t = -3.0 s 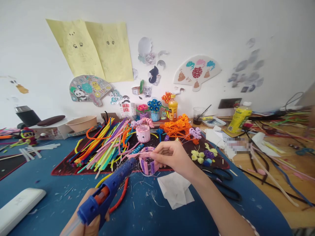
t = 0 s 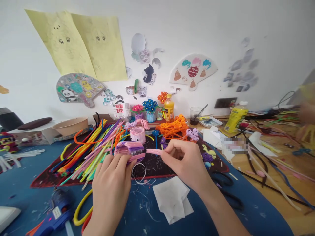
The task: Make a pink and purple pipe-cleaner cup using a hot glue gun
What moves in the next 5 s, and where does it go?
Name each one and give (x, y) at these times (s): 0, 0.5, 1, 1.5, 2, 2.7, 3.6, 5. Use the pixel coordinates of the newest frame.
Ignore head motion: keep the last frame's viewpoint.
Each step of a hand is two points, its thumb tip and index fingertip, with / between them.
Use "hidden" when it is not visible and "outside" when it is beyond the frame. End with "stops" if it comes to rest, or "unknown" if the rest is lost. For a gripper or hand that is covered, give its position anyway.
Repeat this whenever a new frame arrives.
pink and purple pipe-cleaner cup: (131, 152) (134, 151) (138, 151) (143, 154) (148, 174) (147, 180) (148, 171) (150, 169)
left hand: (133, 159)/(131, 162) (137, 160)/(137, 164) (145, 162)/(146, 163) (143, 159)/(142, 162) (144, 161)/(142, 175) (148, 162)/(149, 158) (149, 170)/(141, 148) (151, 155)/(148, 144)
right hand: (161, 153)/(170, 163) (158, 153)/(166, 166) (153, 160)/(157, 171) (157, 147)/(159, 148) (148, 179)/(143, 150) (149, 173)/(152, 165) (151, 162)/(148, 151) (151, 173)/(147, 140)

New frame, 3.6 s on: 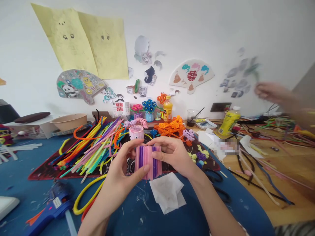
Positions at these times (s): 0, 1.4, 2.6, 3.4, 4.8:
left hand: (148, 163)/(141, 143) (150, 150)/(148, 141) (153, 157)/(148, 140) (147, 153)/(147, 139) (145, 150)/(139, 137)
right hand: (151, 156)/(148, 146) (150, 165)/(147, 137) (154, 189)/(143, 142) (154, 160)/(143, 141) (148, 162)/(145, 150)

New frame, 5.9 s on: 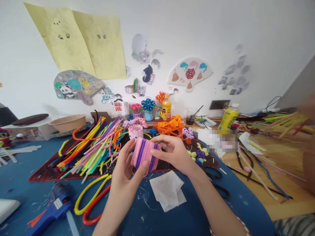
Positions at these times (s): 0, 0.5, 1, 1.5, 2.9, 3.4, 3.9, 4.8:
pink and purple pipe-cleaner cup: (146, 155) (146, 144) (145, 144) (145, 147) (152, 160) (151, 156) stops
left hand: (146, 159)/(135, 142) (139, 156)/(140, 155) (136, 157)/(134, 159) (138, 156)/(135, 159) (143, 173)/(151, 169) (144, 177)/(151, 172) (140, 174)/(149, 172) (145, 167)/(139, 152)
right hand: (151, 153)/(150, 144) (152, 151)/(161, 148) (153, 146)/(160, 148) (155, 146)/(160, 148) (152, 148)/(154, 151) (154, 142)/(155, 147) (153, 141)/(156, 148) (154, 144)/(156, 150)

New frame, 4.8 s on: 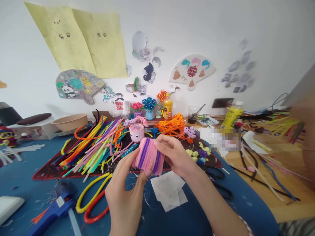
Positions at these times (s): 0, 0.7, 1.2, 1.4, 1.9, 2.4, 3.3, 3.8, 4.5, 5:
pink and purple pipe-cleaner cup: (150, 157) (148, 159) (150, 136) (155, 136) (157, 140) (156, 144) (155, 146) (145, 144) (147, 153) (153, 146)
left hand: (145, 166)/(139, 151) (151, 163)/(139, 142) (142, 144)/(138, 132) (145, 149)/(150, 148) (142, 148)/(146, 147) (142, 151)/(145, 153) (145, 148)/(143, 138) (145, 147)/(140, 135) (151, 151)/(147, 141) (144, 150)/(145, 140)
right hand: (154, 143)/(157, 149) (152, 147)/(148, 143) (156, 140)/(159, 127) (157, 145)/(160, 121) (155, 150)/(161, 128) (154, 149)/(162, 131) (163, 145)/(153, 133) (160, 146)/(154, 123) (155, 140)/(146, 133) (160, 135)/(158, 128)

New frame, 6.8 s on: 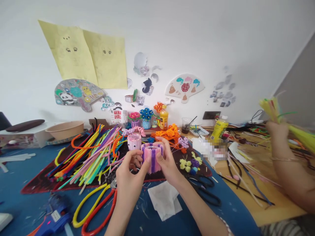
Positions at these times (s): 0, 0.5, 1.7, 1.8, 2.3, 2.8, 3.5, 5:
pink and purple pipe-cleaner cup: (153, 158) (152, 154) (151, 144) (150, 143) (149, 139) (149, 142) (149, 145) (151, 144)
left hand: (150, 158)/(143, 155) (151, 159)/(145, 151) (150, 138)/(144, 143) (146, 138)/(144, 142) (152, 146)/(142, 135) (152, 145)/(145, 141) (153, 142)/(151, 140) (156, 141)/(151, 139)
right hand: (159, 151)/(157, 139) (159, 145)/(157, 140) (157, 136)/(155, 133) (158, 135)/(156, 133) (153, 139)/(154, 130) (155, 138)/(152, 135) (154, 139)/(155, 141) (155, 138)/(157, 140)

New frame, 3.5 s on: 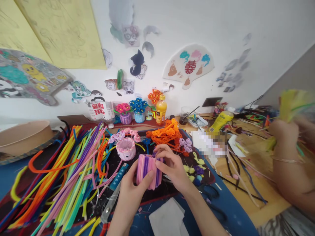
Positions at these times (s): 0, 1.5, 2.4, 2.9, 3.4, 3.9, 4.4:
pink and purple pipe-cleaner cup: (149, 172) (152, 171) (154, 170) (154, 169) (155, 167) (147, 162) (153, 160)
left hand: (154, 169)/(149, 158) (158, 169)/(149, 155) (160, 169)/(149, 154) (158, 167)/(149, 155) (159, 168)/(149, 152) (153, 169)/(136, 152) (156, 170)/(142, 151)
right hand: (155, 163)/(156, 164) (157, 162)/(159, 163) (157, 164)/(160, 163) (167, 151)/(160, 146) (157, 164)/(161, 139) (149, 184)/(153, 145) (160, 162)/(154, 143)

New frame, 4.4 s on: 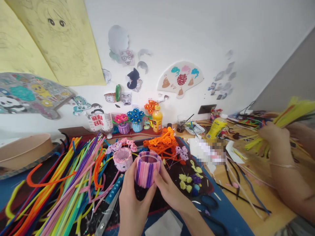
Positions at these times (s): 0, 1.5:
right hand: (153, 171)/(149, 152) (149, 182)/(149, 156)

